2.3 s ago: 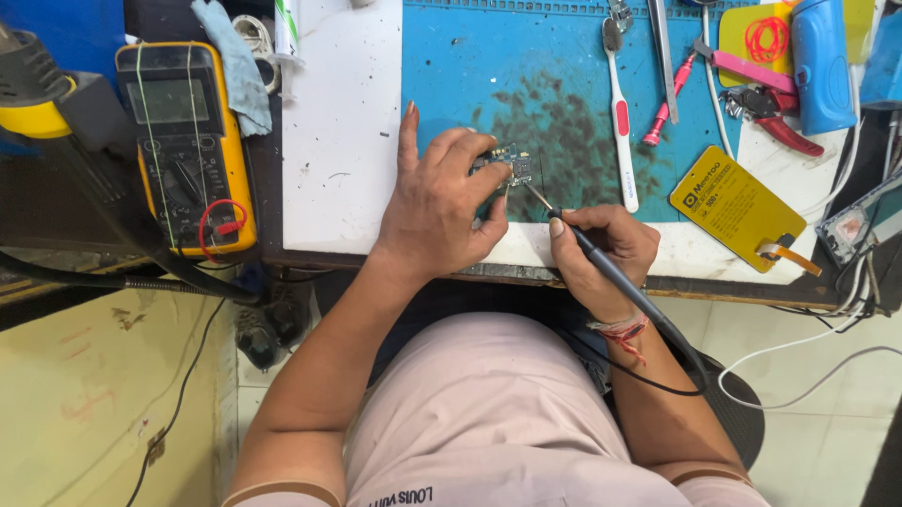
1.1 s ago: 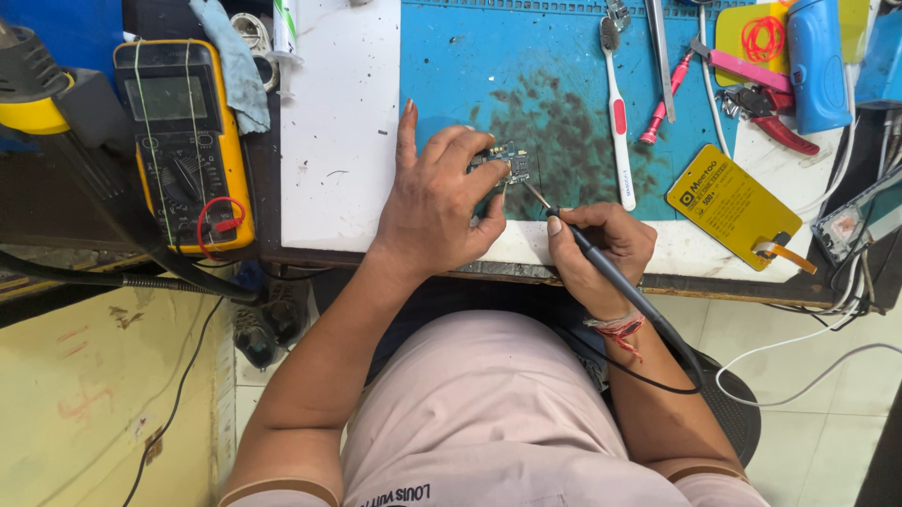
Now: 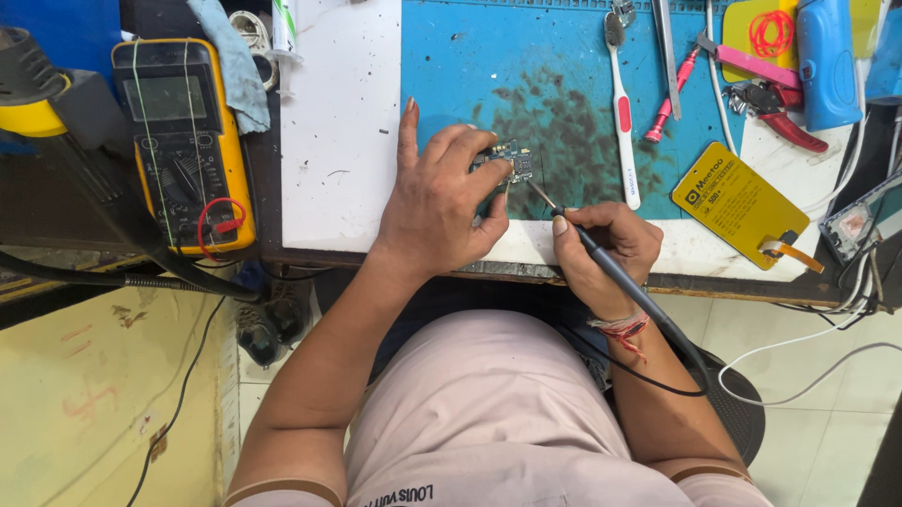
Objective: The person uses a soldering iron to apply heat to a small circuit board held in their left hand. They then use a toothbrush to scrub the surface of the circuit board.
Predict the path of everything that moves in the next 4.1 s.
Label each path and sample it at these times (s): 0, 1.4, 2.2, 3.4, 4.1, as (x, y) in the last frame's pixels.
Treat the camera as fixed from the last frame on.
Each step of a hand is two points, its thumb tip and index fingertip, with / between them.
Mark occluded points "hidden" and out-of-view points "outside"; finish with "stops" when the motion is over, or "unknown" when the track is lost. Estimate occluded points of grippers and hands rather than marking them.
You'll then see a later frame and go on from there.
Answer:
small green circuit board: (509, 162) (509, 164) (499, 168) (505, 192) (512, 194)
left hand: (502, 199)/(503, 172) (502, 199)/(505, 172) (436, 26)/outside (511, 225)/(502, 170) (519, 228)/(505, 180)
right hand: (562, 217)/(574, 216) (563, 215)/(574, 214) (567, 219)/(580, 214) (557, 212)/(569, 207) (547, 208)/(561, 203)

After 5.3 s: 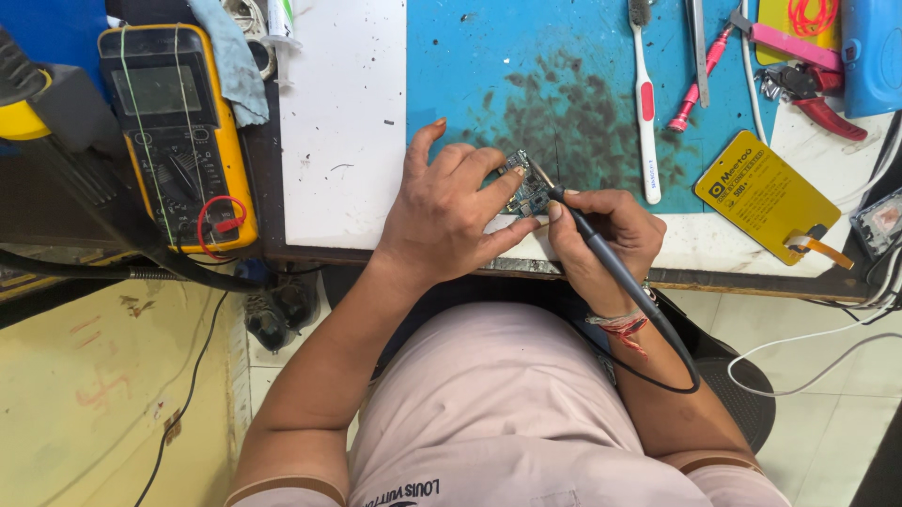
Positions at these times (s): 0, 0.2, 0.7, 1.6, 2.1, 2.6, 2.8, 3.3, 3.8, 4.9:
small green circuit board: (521, 189) (522, 189) (522, 189) (523, 190) (524, 190) (523, 189) (523, 190) (522, 189) (522, 189) (513, 169)
left hand: (529, 225)/(513, 176) (529, 224)/(515, 176) (530, 224)/(514, 177) (531, 226)/(517, 178) (530, 226)/(516, 178) (529, 224)/(516, 179) (529, 224)/(516, 179) (530, 223)/(517, 178) (530, 224)/(517, 178) (499, 209)/(512, 155)
right hand: (557, 204)/(570, 197) (556, 204)/(569, 198) (555, 205)/(569, 198) (556, 204)/(567, 198) (554, 206)/(566, 197) (552, 205)/(561, 195) (551, 206)/(560, 195) (552, 205)/(563, 197) (552, 204)/(563, 196) (573, 214)/(586, 205)

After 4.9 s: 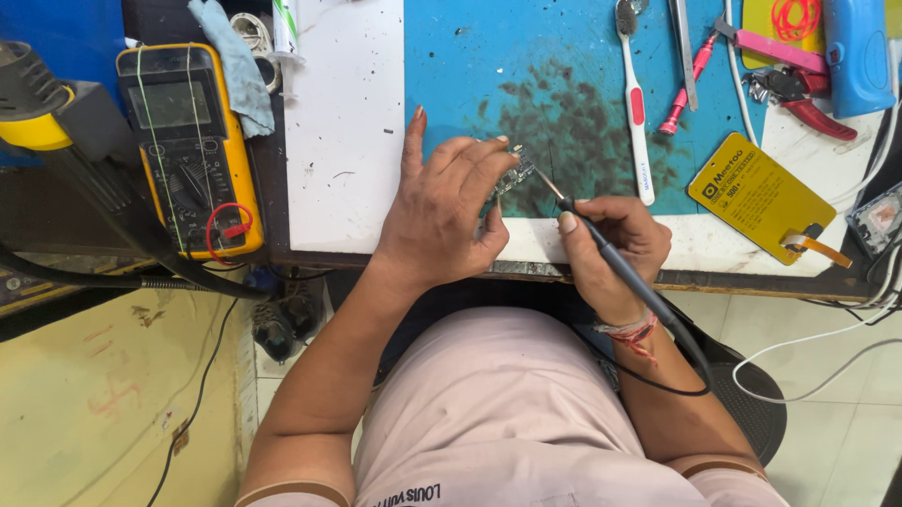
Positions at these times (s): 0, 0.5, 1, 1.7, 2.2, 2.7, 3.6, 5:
dark gray soldering iron: (615, 258) (597, 267) stops
left hand: (497, 212)/(509, 160) (503, 203)/(505, 186) stops
right hand: (571, 216)/(584, 207) (553, 222)/(567, 217) (552, 222)/(564, 218) (552, 222)/(563, 218) (550, 224)/(561, 218) (550, 223)/(561, 217) (552, 221)/(564, 217) (559, 222)/(573, 221)

